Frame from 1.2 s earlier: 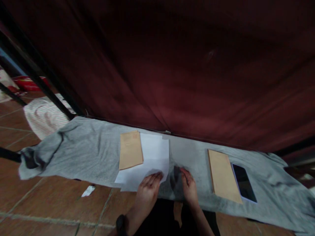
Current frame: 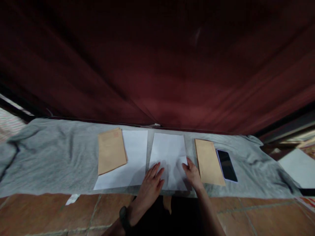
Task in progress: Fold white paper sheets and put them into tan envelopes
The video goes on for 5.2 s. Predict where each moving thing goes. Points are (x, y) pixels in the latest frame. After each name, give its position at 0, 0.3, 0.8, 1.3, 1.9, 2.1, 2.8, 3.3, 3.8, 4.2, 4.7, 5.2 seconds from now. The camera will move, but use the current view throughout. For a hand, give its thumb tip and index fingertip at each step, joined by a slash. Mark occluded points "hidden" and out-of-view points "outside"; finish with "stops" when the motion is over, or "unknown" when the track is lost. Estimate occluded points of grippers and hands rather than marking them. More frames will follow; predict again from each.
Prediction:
white paper sheet: (168, 159) (168, 157) (169, 158) (169, 158) (169, 158) (169, 159) (169, 164) (171, 170) (170, 167) (171, 163) (167, 164) (167, 162)
left hand: (161, 179)/(164, 169) (165, 164)/(167, 155) (163, 162)/(160, 150) (161, 165)/(160, 153) (160, 189)/(168, 175) (161, 189)/(168, 175) (158, 187)/(166, 181) (144, 186)/(156, 181) (148, 184)/(153, 182) (152, 173)/(152, 173) (151, 170)/(149, 174) (150, 163)/(148, 168)
right hand: (183, 163)/(183, 159) (175, 168)/(175, 157) (175, 169)/(180, 158) (168, 170)/(170, 159) (174, 191)/(174, 175) (174, 192)/(174, 175) (185, 190)/(178, 179) (190, 193)/(182, 185) (188, 189)/(183, 183) (188, 179)/(184, 179) (185, 175)/(184, 177) (184, 169)/(185, 170)

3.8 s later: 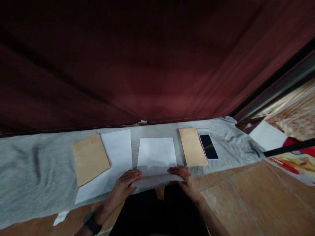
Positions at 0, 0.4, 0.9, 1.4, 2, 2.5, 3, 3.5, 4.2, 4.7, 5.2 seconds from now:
white paper sheet: (157, 161) (156, 157) (153, 159) (153, 157) stops
left hand: (137, 182)/(142, 179) (137, 171)/(139, 171) (136, 168)/(136, 173) (136, 162)/(135, 167) (136, 157)/(134, 160) (136, 156)/(134, 158) (136, 156)/(133, 157) (152, 157)/(153, 148) (150, 157)/(148, 147) (145, 155)/(139, 147) (151, 157)/(145, 148)
right hand: (175, 177)/(170, 173) (174, 168)/(172, 169) (172, 165)/(171, 167) (171, 159)/(172, 161) (169, 153)/(171, 154) (169, 151)/(170, 146) (156, 159)/(159, 149) (157, 159)/(160, 149) (153, 152)/(154, 144) (162, 153)/(167, 143) (162, 153)/(166, 143)

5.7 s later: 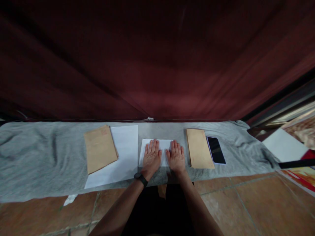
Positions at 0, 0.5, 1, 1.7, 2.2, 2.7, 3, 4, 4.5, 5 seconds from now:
left hand: (160, 152)/(158, 142) (157, 153)/(158, 143) (154, 151)/(150, 142) (153, 152)/(151, 142) (155, 155)/(152, 145) (160, 173)/(160, 160) (156, 175)/(151, 161) (155, 151)/(153, 142) (153, 149)/(148, 141) (153, 150)/(153, 141)
right hand: (168, 151)/(173, 142) (160, 151)/(161, 143) (165, 151)/(170, 142) (155, 161)/(155, 150) (166, 161)/(169, 151) (168, 162)/(171, 151) (171, 163)/(174, 152) (160, 150)/(161, 142) (168, 150)/(173, 142) (160, 158)/(161, 148)

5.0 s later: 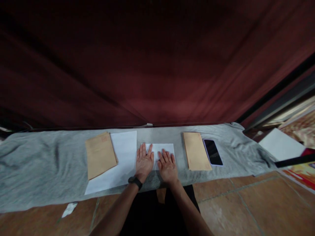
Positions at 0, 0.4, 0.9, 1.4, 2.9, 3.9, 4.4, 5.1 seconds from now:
left hand: (151, 154)/(151, 145) (157, 156)/(157, 147) (156, 157)/(157, 147) (154, 155)/(149, 146) (153, 183)/(149, 168) (151, 160)/(145, 150) (141, 165)/(140, 155) (134, 172)/(136, 160)
right hand: (159, 161)/(159, 152) (160, 161)/(160, 152) (157, 152)/(157, 146) (163, 153)/(167, 145) (166, 176)/(168, 163) stops

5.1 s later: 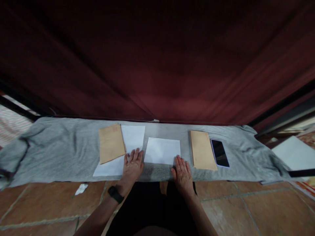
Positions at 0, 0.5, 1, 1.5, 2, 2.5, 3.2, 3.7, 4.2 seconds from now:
white paper sheet: (163, 151) (163, 151) (164, 151) (163, 151) (164, 148) (163, 143) (161, 157) (165, 158) (165, 152)
left hand: (141, 162)/(143, 151) (165, 153)/(163, 144) (160, 149)/(154, 139) (163, 163)/(164, 152) (163, 163)/(162, 151) (149, 144)/(146, 140) (161, 153)/(162, 151) (157, 152)/(158, 151) (154, 148)/(149, 140)
right hand: (173, 169)/(176, 158) (165, 155)/(164, 146) (172, 147)/(178, 140) (178, 151)/(180, 145) (178, 149)/(177, 152) (181, 149)/(180, 148) (172, 164)/(171, 152) (180, 159)/(178, 158) (180, 151)/(179, 148)

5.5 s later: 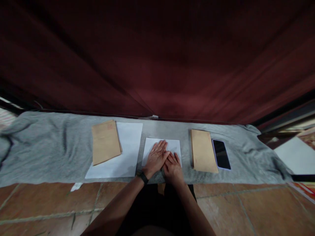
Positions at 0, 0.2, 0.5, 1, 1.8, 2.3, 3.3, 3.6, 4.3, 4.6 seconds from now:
left hand: (168, 153)/(169, 144) (167, 152)/(168, 143) (165, 152)/(163, 141) (158, 156)/(154, 145) (157, 156)/(155, 145) (163, 153)/(161, 143) (157, 153)/(152, 142) (155, 153)/(152, 142) (156, 153)/(152, 142) (169, 172)/(168, 158)
right hand: (164, 164)/(161, 155) (165, 166)/(161, 159) (166, 166)/(164, 157) (170, 164)/(176, 153) (163, 150)/(166, 141) (171, 151)/(175, 142) (170, 151)/(173, 142) (155, 163)/(156, 152) (172, 169)/(178, 157) (172, 169)/(179, 158)

